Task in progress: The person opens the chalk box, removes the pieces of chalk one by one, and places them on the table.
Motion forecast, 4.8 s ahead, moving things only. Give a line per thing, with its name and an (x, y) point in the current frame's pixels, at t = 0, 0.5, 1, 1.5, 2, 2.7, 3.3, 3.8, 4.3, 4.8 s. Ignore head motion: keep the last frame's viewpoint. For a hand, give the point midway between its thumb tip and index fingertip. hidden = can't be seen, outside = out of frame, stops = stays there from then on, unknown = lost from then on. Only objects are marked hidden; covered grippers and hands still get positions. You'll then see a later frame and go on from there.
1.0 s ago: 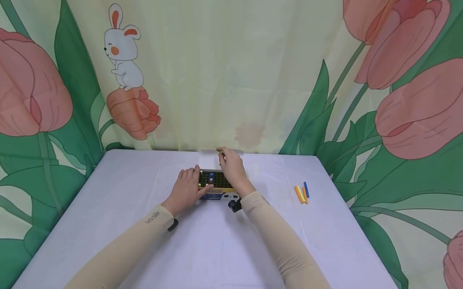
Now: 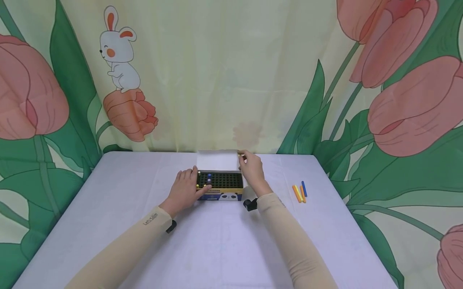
pale yellow chalk stick: (242, 162) (250, 168) (257, 171) (260, 173) (269, 178) hidden hidden hidden hidden hidden
right hand: (241, 154) (250, 155) (258, 160) (262, 163) (271, 171) (280, 179) (286, 182) (287, 182) (288, 181) (282, 162)

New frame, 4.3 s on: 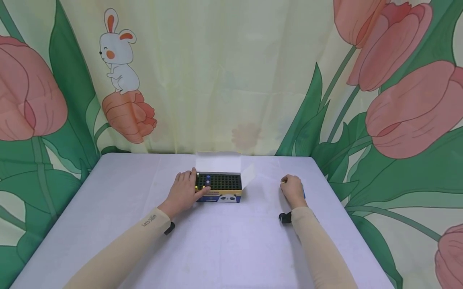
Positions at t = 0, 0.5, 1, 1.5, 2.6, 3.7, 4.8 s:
right hand: (286, 183) (280, 163) (255, 144) (219, 167) (207, 182) (207, 183) (208, 175)

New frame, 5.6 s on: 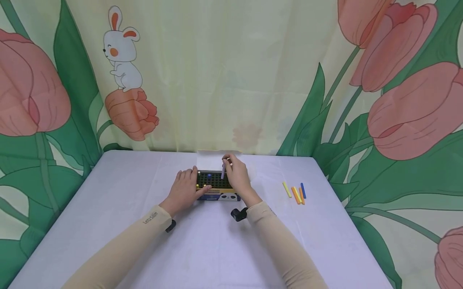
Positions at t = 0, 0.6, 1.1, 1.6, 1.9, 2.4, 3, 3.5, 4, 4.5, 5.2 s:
lavender chalk stick: (224, 170) (246, 166) (261, 169) (270, 176) hidden hidden hidden hidden hidden hidden (288, 193)
right hand: (224, 160) (246, 156) (260, 158) (269, 166) (274, 178) (279, 185) (285, 186) (286, 187) (285, 182) (259, 153) (219, 164)

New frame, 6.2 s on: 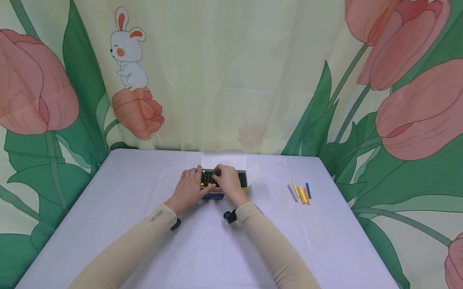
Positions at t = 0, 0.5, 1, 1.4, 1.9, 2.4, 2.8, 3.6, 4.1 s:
blue chalk stick: (213, 175) (213, 175) (215, 172) (216, 170) (220, 165) (235, 161) (248, 164) (264, 172) (277, 180)
right hand: (214, 175) (214, 174) (215, 169) (217, 163) (225, 156) (239, 151) (251, 153) (265, 160) (277, 169)

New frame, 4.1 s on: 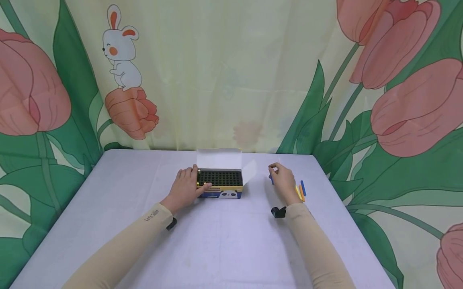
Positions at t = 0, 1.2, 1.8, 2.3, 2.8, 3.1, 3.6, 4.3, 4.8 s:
blue chalk stick: (272, 178) (285, 183) (285, 183) (283, 189) stops
right hand: (272, 168) (285, 183) (286, 184) (287, 176) (266, 149) (251, 138) (218, 146) (200, 178) (203, 185)

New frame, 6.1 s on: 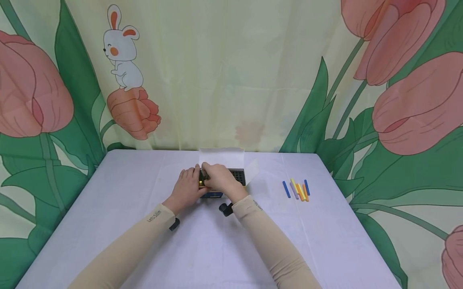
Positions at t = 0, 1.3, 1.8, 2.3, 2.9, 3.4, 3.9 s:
bright yellow chalk stick: (201, 182) (205, 182) (207, 182) (207, 182) (207, 178) (212, 176) (219, 173)
right hand: (206, 180) (207, 183) (208, 183) (207, 181) (207, 170) (208, 166) (213, 161)

